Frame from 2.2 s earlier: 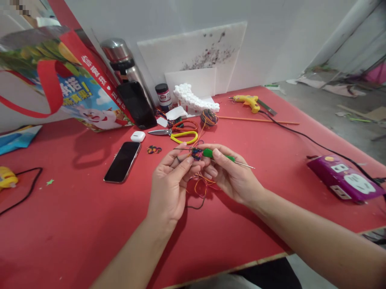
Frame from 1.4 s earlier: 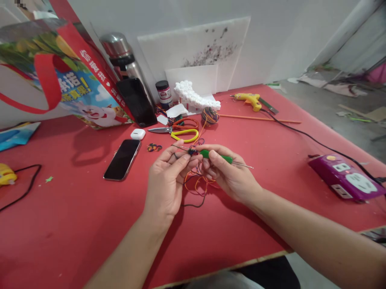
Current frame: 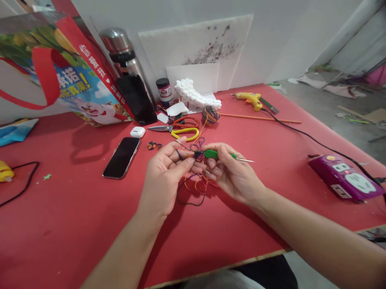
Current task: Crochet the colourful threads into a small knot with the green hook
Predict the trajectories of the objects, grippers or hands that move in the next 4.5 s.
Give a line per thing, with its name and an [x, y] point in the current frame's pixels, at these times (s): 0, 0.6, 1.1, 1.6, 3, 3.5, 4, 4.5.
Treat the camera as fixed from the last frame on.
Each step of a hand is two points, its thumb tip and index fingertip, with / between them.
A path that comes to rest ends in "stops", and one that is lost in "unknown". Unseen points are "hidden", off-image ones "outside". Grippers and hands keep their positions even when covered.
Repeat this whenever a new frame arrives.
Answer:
green crochet hook: [220, 155] [226, 156] [236, 153] [236, 152] [224, 156] [225, 156] [228, 161] [236, 164]
small crocheted piece of colourful thread: [198, 157] [204, 167] [201, 165] [202, 166] [202, 159] [203, 160] [206, 164] [219, 182]
left hand: [200, 157]/[188, 141] [206, 163]/[200, 141] [201, 163]/[193, 139] [207, 160]/[198, 143] [209, 163]/[194, 139] [213, 162]/[195, 137] [217, 165]/[197, 135] [192, 152]/[199, 139]
right hand: [218, 145]/[206, 150] [218, 147]/[215, 157] [222, 145]/[219, 156] [225, 142]/[221, 155] [220, 149]/[211, 153] [219, 150]/[212, 154] [212, 160]/[209, 158] [222, 168]/[213, 175]

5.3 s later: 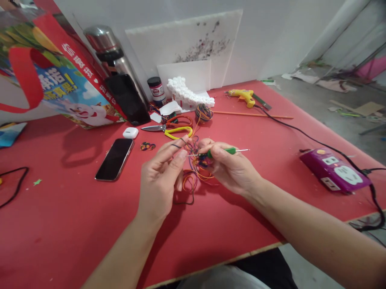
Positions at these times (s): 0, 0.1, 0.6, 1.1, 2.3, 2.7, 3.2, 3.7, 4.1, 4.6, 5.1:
green crochet hook: [221, 153] [220, 153] [217, 154] [218, 161] [227, 153] [231, 152] [231, 152] [222, 169] [213, 180] [215, 169] [206, 183]
small crocheted piece of colourful thread: [204, 161] [202, 161] [197, 159] [193, 158] [200, 169] [197, 166] [194, 162] [185, 157] [182, 156] [187, 156] [187, 156]
left hand: [189, 150]/[192, 142] [198, 155]/[195, 137] [200, 157]/[188, 137] [197, 158]/[182, 133] [201, 171]/[200, 138] [197, 167]/[199, 141] [193, 163]/[190, 138] [186, 157]/[181, 139] [184, 157]/[178, 138] [188, 154]/[178, 137] [189, 156]/[181, 140]
right hand: [211, 147]/[202, 152] [208, 149]/[200, 153] [201, 151]/[195, 149] [203, 160]/[194, 153] [217, 146]/[214, 157] [215, 148]/[214, 154] [213, 145]/[212, 154] [205, 161]/[196, 167] [195, 173]/[184, 170] [198, 165]/[191, 163] [191, 175]/[184, 163]

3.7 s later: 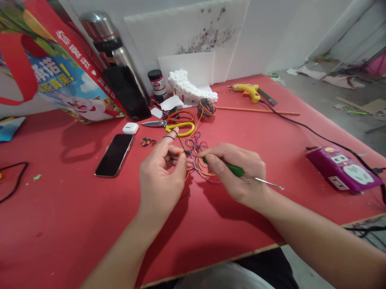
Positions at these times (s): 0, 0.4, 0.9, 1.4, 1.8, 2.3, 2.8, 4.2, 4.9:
green crochet hook: [226, 166] [215, 178] [218, 166] [209, 181] [214, 183] [235, 176] [242, 155] [233, 192] [238, 172]
small crocheted piece of colourful thread: [186, 153] [184, 152] [188, 153] [189, 152] [189, 152] [191, 155] [195, 162] [191, 159] [190, 159]
left hand: [188, 154]/[182, 134] [185, 153]/[179, 134] [190, 151]/[179, 133] [191, 152]/[182, 135] [189, 153]/[187, 129] [190, 155]/[199, 150] [195, 163]/[205, 141] [191, 154]/[189, 129] [187, 155]/[195, 141]
right hand: [207, 157]/[198, 164] [197, 170]/[186, 167] [200, 162]/[193, 160] [193, 172]/[185, 159] [198, 173]/[190, 163] [215, 166]/[203, 170] [221, 153]/[217, 160] [212, 176]/[197, 178] [218, 166]/[207, 169]

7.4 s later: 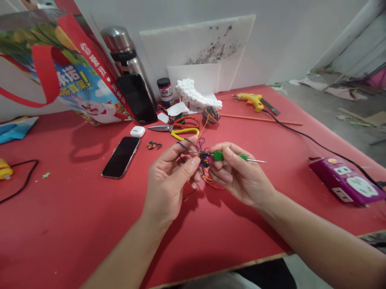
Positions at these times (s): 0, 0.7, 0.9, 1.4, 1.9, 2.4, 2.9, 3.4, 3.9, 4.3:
green crochet hook: [230, 157] [233, 165] [230, 156] [231, 163] [229, 163] [228, 158] [230, 162] [228, 156] [228, 166] [230, 156]
small crocheted piece of colourful thread: [205, 160] [207, 168] [207, 158] [207, 166] [205, 165] [205, 159] [205, 164] [206, 159] [203, 167] [207, 158]
left hand: [207, 158]/[198, 141] [212, 164]/[198, 138] [205, 159]/[195, 137] [211, 165]/[195, 136] [211, 160]/[194, 133] [212, 160]/[195, 136] [212, 161]/[193, 140] [212, 160]/[194, 141] [210, 163]/[195, 140] [208, 159]/[194, 140]
right hand: [222, 149]/[212, 152] [226, 166]/[218, 165] [223, 152]/[215, 150] [224, 166]/[220, 166] [223, 160]/[219, 160] [220, 154]/[216, 155] [219, 157]/[214, 157] [221, 150]/[216, 150] [219, 165]/[213, 162] [222, 149]/[218, 151]

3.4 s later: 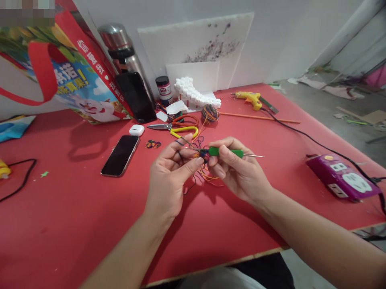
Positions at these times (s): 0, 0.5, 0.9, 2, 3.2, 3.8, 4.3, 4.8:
green crochet hook: [226, 153] [226, 163] [228, 152] [225, 154] [226, 153] [224, 158] [222, 167] [224, 165]
small crocheted piece of colourful thread: [204, 156] [202, 164] [206, 156] [202, 156] [203, 155] [199, 159] [201, 156] [196, 159]
right hand: [219, 147]/[215, 148] [217, 162]/[211, 159] [220, 146]/[216, 148] [223, 148]/[214, 149] [222, 145]/[213, 145] [217, 153]/[208, 150] [212, 163]/[203, 151] [213, 164]/[203, 154]

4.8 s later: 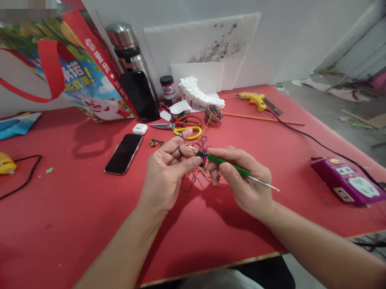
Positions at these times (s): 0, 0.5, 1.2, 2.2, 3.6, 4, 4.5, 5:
green crochet hook: [229, 165] [234, 165] [243, 164] [233, 154] [228, 161] [230, 159] [231, 156] [230, 156]
right hand: [219, 164]/[209, 154] [225, 163]/[213, 153] [232, 161]/[220, 154] [230, 146]/[218, 147] [218, 161]/[205, 149] [220, 157]/[208, 151] [221, 153]/[215, 150] [219, 152]/[214, 151]

